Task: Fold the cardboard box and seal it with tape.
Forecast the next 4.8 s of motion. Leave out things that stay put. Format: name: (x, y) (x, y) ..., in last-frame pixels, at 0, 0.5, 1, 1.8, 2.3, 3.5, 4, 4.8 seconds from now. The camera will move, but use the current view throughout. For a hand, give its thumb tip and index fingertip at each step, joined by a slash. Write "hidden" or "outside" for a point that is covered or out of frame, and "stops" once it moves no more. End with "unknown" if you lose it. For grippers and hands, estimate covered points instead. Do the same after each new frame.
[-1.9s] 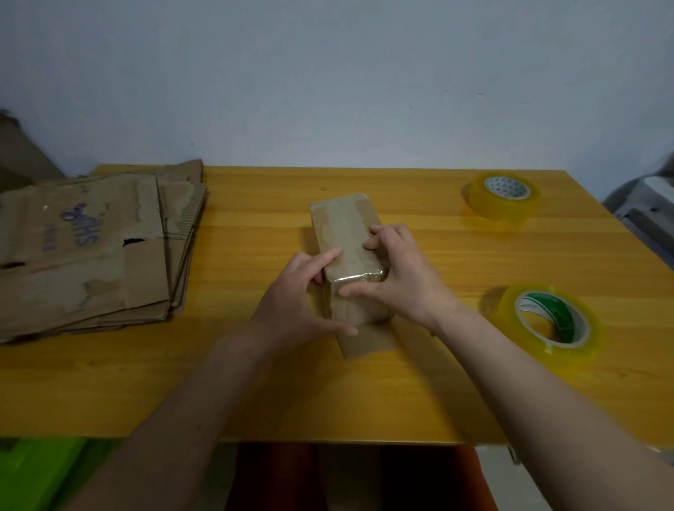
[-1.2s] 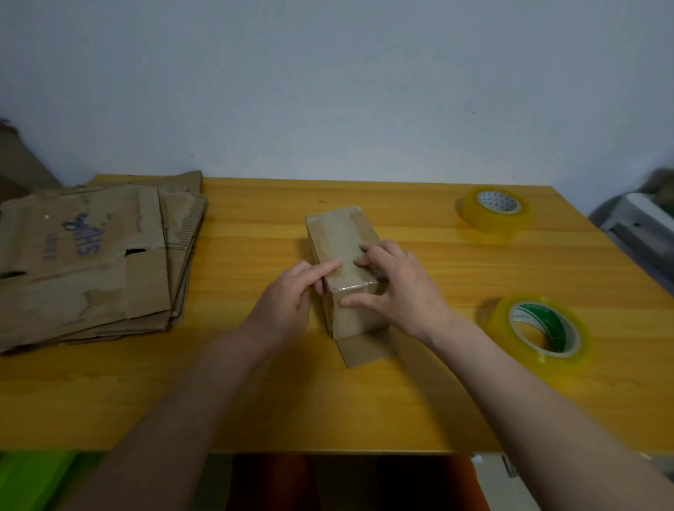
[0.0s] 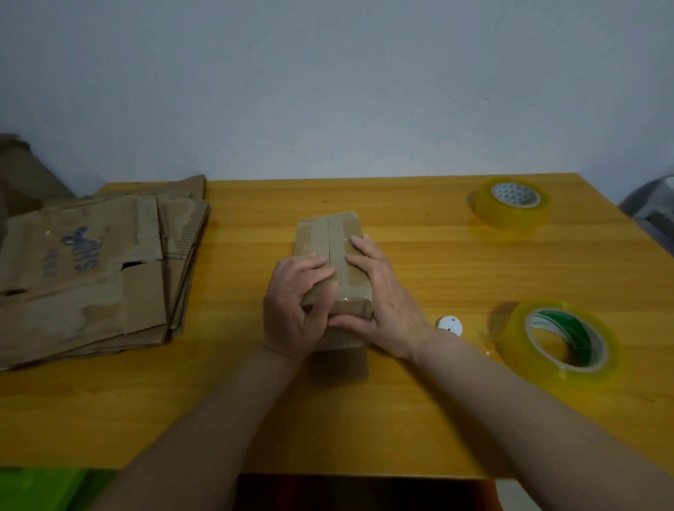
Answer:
small cardboard box with white label: (333, 279) (332, 290) (344, 311) (329, 312) (331, 286) (342, 261) (568, 164) (602, 175)
left hand: (332, 271)/(327, 268) (377, 294)/(309, 249) (362, 335)/(317, 250) (270, 292)/(258, 276) (284, 319)/(267, 290) (276, 261)/(281, 267) (524, 147)/(520, 156) (599, 121)/(576, 126)
right hand: (327, 318)/(347, 254) (391, 285)/(365, 257) (359, 241)/(377, 262) (381, 268)/(385, 283) (384, 270)/(398, 283) (409, 236)/(410, 251) (673, 136)/(641, 155) (604, 196)/(632, 190)

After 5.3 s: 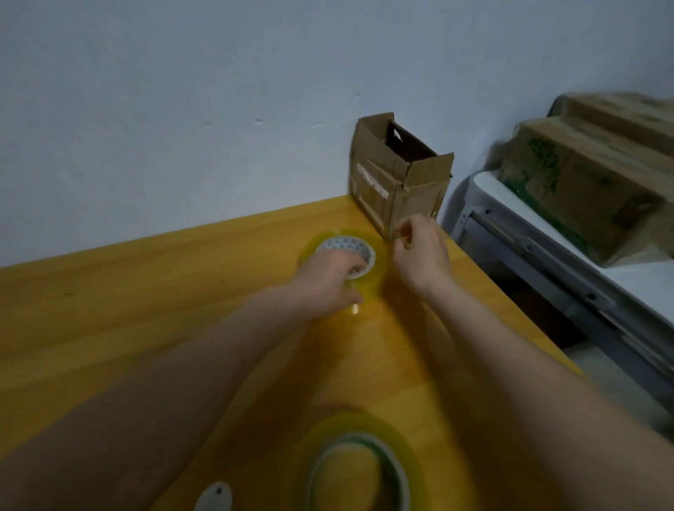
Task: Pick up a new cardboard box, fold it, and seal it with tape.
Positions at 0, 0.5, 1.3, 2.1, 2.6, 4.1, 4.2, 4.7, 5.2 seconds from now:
yellow tape roll with white patterned core: (343, 263) (374, 297) stops
left hand: (361, 299)/(360, 267) (100, 410)/(89, 381) unknown
right hand: (401, 237)/(395, 228) (280, 323)/(255, 308) outside outside outside outside unknown

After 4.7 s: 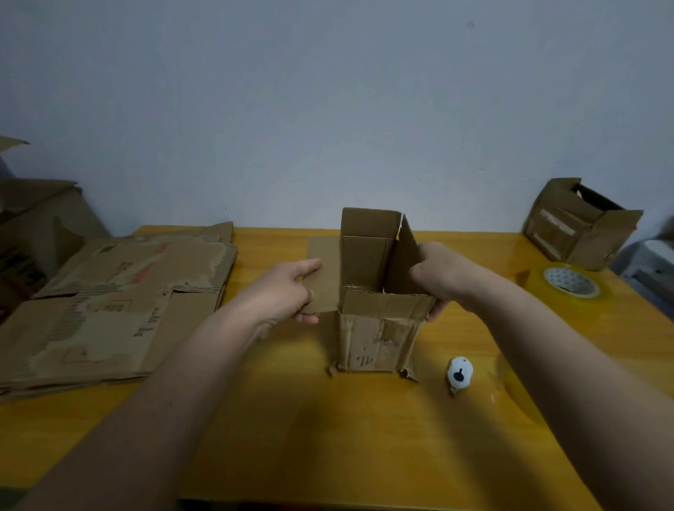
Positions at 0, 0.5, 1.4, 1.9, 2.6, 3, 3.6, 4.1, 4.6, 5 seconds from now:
cardboard box with blue lettering: (374, 295) (369, 296) (339, 288) (345, 297) (355, 319) (356, 323) (353, 323) (357, 320) (358, 321) (365, 321)
left hand: (309, 298)/(321, 258) (338, 280)/(320, 235) (310, 295)/(293, 239) (316, 299)/(296, 246) (323, 334)/(300, 248) (328, 366)/(331, 339) (335, 334)/(333, 309) (339, 334)/(340, 309) (340, 334)/(338, 309) (364, 339)/(331, 272)
right hand: (417, 274)/(408, 273) (407, 279)/(389, 267) (374, 277)/(360, 268) (384, 284)/(366, 278) (401, 320)/(384, 302) (393, 367)/(378, 338) (378, 337)/(388, 276) (357, 271)/(371, 218) (349, 320)/(355, 276) (351, 318)/(354, 275)

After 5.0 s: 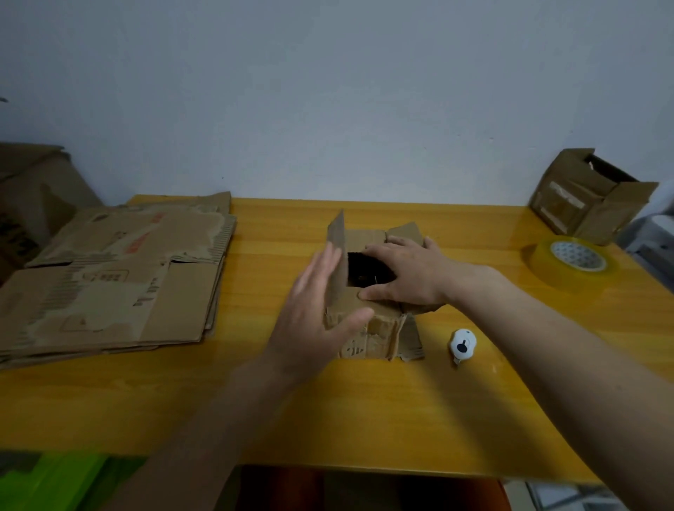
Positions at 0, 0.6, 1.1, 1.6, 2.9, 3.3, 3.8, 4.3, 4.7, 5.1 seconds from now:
cardboard box with blue lettering: (371, 292) (366, 292) (355, 309) (371, 307) (384, 304) stops
yellow tape roll with green core: (581, 357) (581, 357) (581, 357) (581, 357) (609, 382) (604, 325) (427, 230) (411, 237) (413, 234) (404, 210)
left hand: (372, 308)/(337, 240) (373, 320)/(356, 269) (372, 369)/(370, 297) (395, 316)/(362, 262) (420, 298)/(384, 252) (386, 286)/(384, 249) (371, 250)/(354, 235) (359, 252)/(353, 253) (347, 248)/(341, 257) (340, 241)/(337, 251)
right hand: (356, 288)/(359, 245) (386, 254)/(365, 256) (392, 307)/(365, 286) (409, 270)/(400, 254) (558, 384)/(565, 381) (512, 322)/(513, 288) (406, 271)/(402, 238) (402, 274)/(397, 240) (401, 264)/(407, 214) (412, 227)/(448, 200)

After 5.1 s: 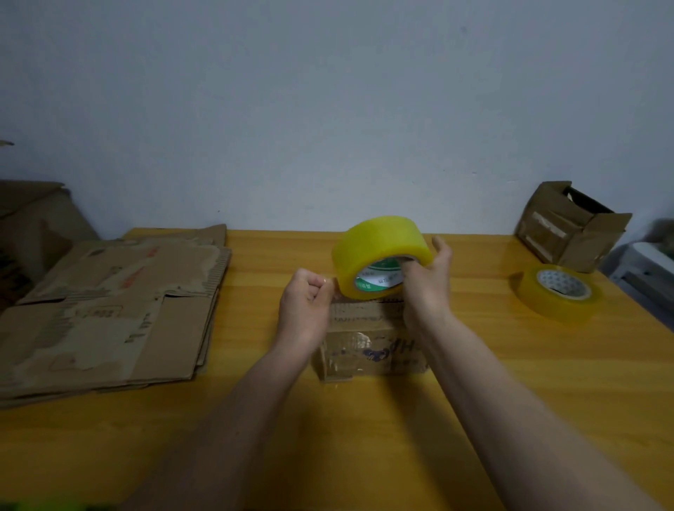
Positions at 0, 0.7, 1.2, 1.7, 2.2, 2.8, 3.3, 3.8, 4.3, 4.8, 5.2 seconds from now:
cardboard box with blue lettering: (372, 336) (372, 336) (372, 336) (374, 335) (375, 335) (384, 330) (387, 328) (394, 325) (397, 322) (365, 299) (346, 287)
yellow tape roll with green core: (382, 258) (377, 270) (363, 270) (361, 271) (368, 270) (408, 270) (408, 264) (481, 274) (489, 297) (441, 322) (393, 346)
left hand: (331, 276)/(328, 286) (298, 291)/(298, 292) (308, 299)/(312, 317) (337, 315)/(316, 277) (365, 314)/(339, 277) (371, 318)/(331, 268) (396, 333)/(344, 264) (402, 335)/(353, 265) (401, 334)/(351, 267) (354, 297)/(369, 270) (373, 298)/(362, 268)
right hand: (400, 261)/(433, 234) (404, 269)/(422, 251) (385, 255)/(395, 258) (378, 265)/(391, 264) (388, 260)/(397, 257) (423, 264)/(431, 255) (427, 255)/(433, 244) (506, 262)/(506, 231) (509, 287)/(506, 261) (452, 318)/(461, 298) (392, 333)/(391, 314)

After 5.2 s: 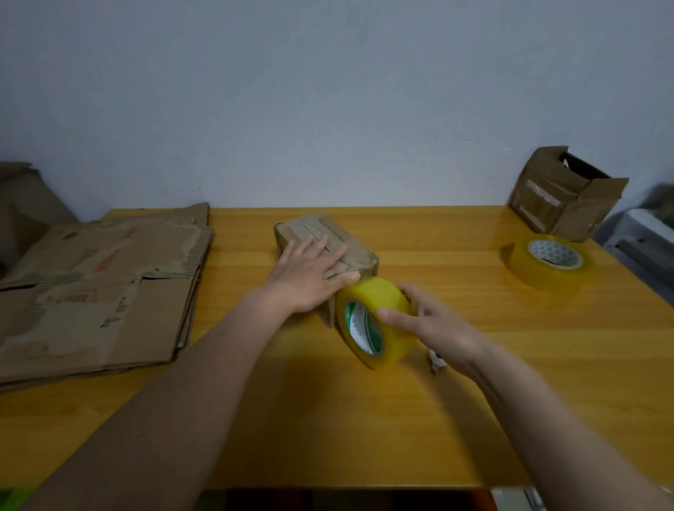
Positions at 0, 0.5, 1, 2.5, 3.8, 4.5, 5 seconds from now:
cardboard box with blue lettering: (326, 263) (339, 266) (339, 267) (350, 261) (350, 261) (352, 263) (347, 273)
yellow tape roll with green core: (375, 322) (381, 370) (376, 360) (381, 361) (379, 363) (380, 360) (278, 322)
small white cutter: (436, 360) (438, 356) (440, 351) (365, 292) (421, 332) stops
left hand: (356, 274)/(346, 243) (355, 278)/(349, 241) (363, 310)/(349, 242) (363, 309)/(359, 306) (364, 311)/(360, 309) (360, 308)/(351, 307) (262, 269)/(261, 280)
right hand: (373, 309)/(374, 290) (370, 314)/(373, 307) (454, 344)/(423, 332) (373, 296)/(368, 289) (417, 317)/(421, 311) (359, 284)/(353, 254) (361, 291)/(351, 261)

